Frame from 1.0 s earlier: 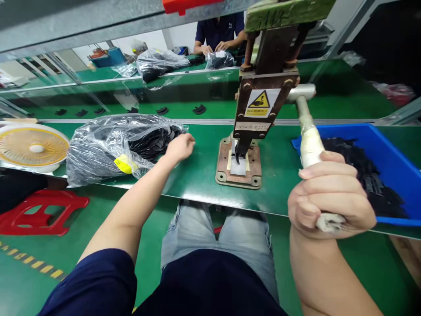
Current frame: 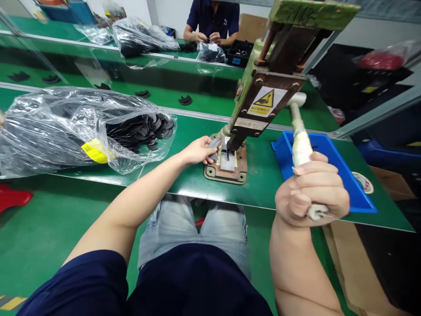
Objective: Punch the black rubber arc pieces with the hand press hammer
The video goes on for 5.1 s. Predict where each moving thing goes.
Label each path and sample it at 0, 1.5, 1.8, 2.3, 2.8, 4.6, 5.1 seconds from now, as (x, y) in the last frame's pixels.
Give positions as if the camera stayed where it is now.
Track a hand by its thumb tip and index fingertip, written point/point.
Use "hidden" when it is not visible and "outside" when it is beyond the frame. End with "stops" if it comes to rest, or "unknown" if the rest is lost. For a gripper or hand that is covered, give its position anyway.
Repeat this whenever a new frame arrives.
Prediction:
hand press lever with taped handle: (301, 145) (302, 145) (302, 145) (417, 62) outside stops
black rubber arc piece: (228, 153) (228, 153) (228, 153) (223, 153) (223, 188) (198, 144) (211, 107)
black rubber arc piece: (214, 145) (221, 148) (221, 150) (213, 153) (203, 191) (196, 142) (211, 105)
left hand: (220, 147)/(213, 147) (226, 150)/(217, 147) (226, 151)/(218, 149) (222, 148)/(214, 151) (220, 183)/(208, 183) (202, 138)/(195, 142) (211, 123)/(206, 126)
right hand: (294, 192)/(299, 197) (297, 195)/(300, 198) (295, 191)/(300, 198) (282, 159)/(299, 145) (213, 189)/(217, 184) (253, 199)/(252, 191) (320, 193)/(313, 189)

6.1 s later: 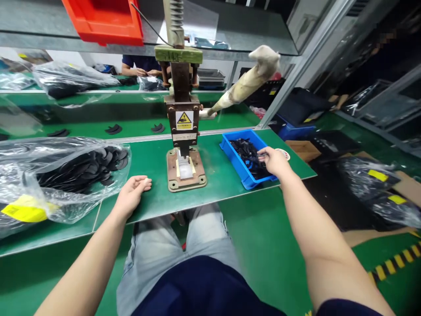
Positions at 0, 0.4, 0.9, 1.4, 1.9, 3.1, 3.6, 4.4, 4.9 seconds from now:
hand press lever with taped handle: (242, 89) (242, 89) (242, 89) (242, 89) (243, 88) (217, 139) stops
thin black plastic strip: (261, 155) (251, 154) (186, 190) (184, 195) (176, 162) (180, 159) stops
black rubber arc piece: hidden hidden hidden hidden hidden hidden (127, 161) (157, 162) (154, 157)
left hand: (150, 179)/(147, 178) (155, 176)/(151, 176) (188, 197)/(189, 191) (185, 201)/(185, 199) (178, 162)/(173, 162) (101, 175)/(109, 167) (127, 163)/(122, 163) (156, 165)/(154, 159) (158, 156)/(152, 161)
right hand: (263, 157)/(258, 154) (252, 154)/(251, 149) (195, 197)/(194, 182) (193, 200)/(187, 189) (256, 110)/(249, 92) (216, 172)/(222, 176) stops

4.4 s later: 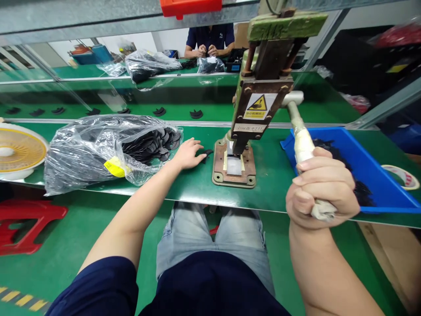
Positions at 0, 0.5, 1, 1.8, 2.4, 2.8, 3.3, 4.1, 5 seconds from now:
black rubber arc piece: (207, 153) (206, 148) (229, 158) (231, 160) (232, 157) stops
black rubber arc piece: hidden hidden hidden hidden hidden hidden hidden (210, 155) (223, 154)
left hand: (204, 155)/(203, 148) (208, 147)/(202, 151) (234, 149)/(224, 155) (242, 157)/(233, 156) (175, 144)/(175, 142) (180, 140)/(175, 135) (179, 148)/(178, 142) (214, 154)/(206, 151) (228, 153)/(221, 154)
right hand: (298, 193)/(297, 193) (298, 192)/(299, 194) (297, 192)/(299, 194) (303, 195)/(298, 194) (296, 194)/(300, 193) (295, 192)/(302, 194) (295, 192)/(303, 194) stops

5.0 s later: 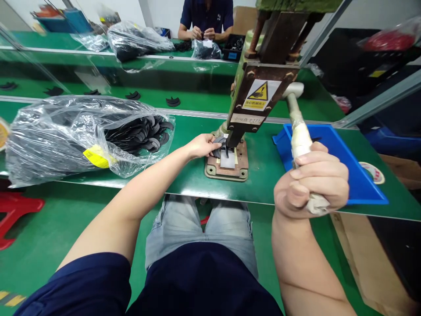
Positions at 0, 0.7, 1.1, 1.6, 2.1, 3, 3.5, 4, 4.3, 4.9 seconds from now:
hand press lever with taped handle: (301, 138) (301, 137) (334, 110) (407, 49) stops
thin black plastic strip: hidden hidden hidden (220, 172) (220, 183) (200, 149) (196, 98) stops
black rubber arc piece: (227, 150) (227, 150) (226, 149) (218, 171) (215, 181) (192, 154) (197, 102) stops
black rubber arc piece: (218, 146) (218, 149) (218, 149) (206, 169) (205, 179) (193, 150) (196, 100) stops
left hand: (223, 146)/(215, 146) (225, 147)/(219, 147) (224, 146)/(217, 148) (220, 164)/(206, 166) (220, 172)/(206, 173) (199, 146)/(190, 154) (202, 103)/(202, 107) (162, 156)/(163, 161) (162, 165)/(165, 173) (165, 172)/(168, 173)

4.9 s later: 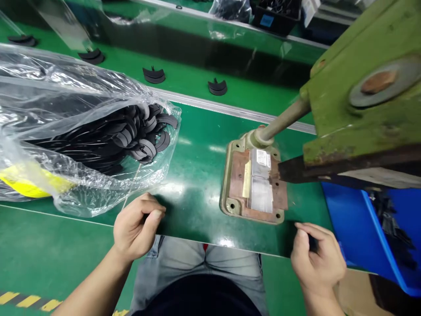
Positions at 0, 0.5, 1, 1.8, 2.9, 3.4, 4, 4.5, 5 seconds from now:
thin black plastic strip: hidden hidden hidden hidden outside (278, 309) (265, 181) (269, 184) (269, 184)
left hand: (158, 211)/(162, 215) (161, 211)/(164, 215) (164, 203)/(161, 202) (172, 202)/(166, 200) (279, 315)/(300, 304) (260, 306)/(277, 309) (250, 181)/(254, 177) (251, 181)/(254, 176) (167, 124)/(169, 110)
right hand: (298, 231)/(298, 227) (299, 232)/(300, 228) (340, 256)/(333, 244) (355, 200)/(364, 193) (295, 297)/(300, 297) (266, 289)/(274, 289) unknown

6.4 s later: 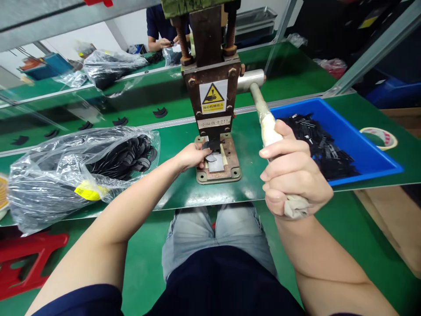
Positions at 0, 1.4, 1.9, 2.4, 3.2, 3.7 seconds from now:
hand press lever with taped handle: (269, 128) (263, 127) (263, 126) (263, 128) stops
black rubber arc piece: hidden hidden hidden (156, 151) (169, 150) (195, 155)
left hand: (215, 150)/(206, 154) (178, 155)/(177, 158) (155, 157)/(147, 154) (159, 158)/(156, 150) (178, 152)/(166, 155) (202, 151)/(194, 151)

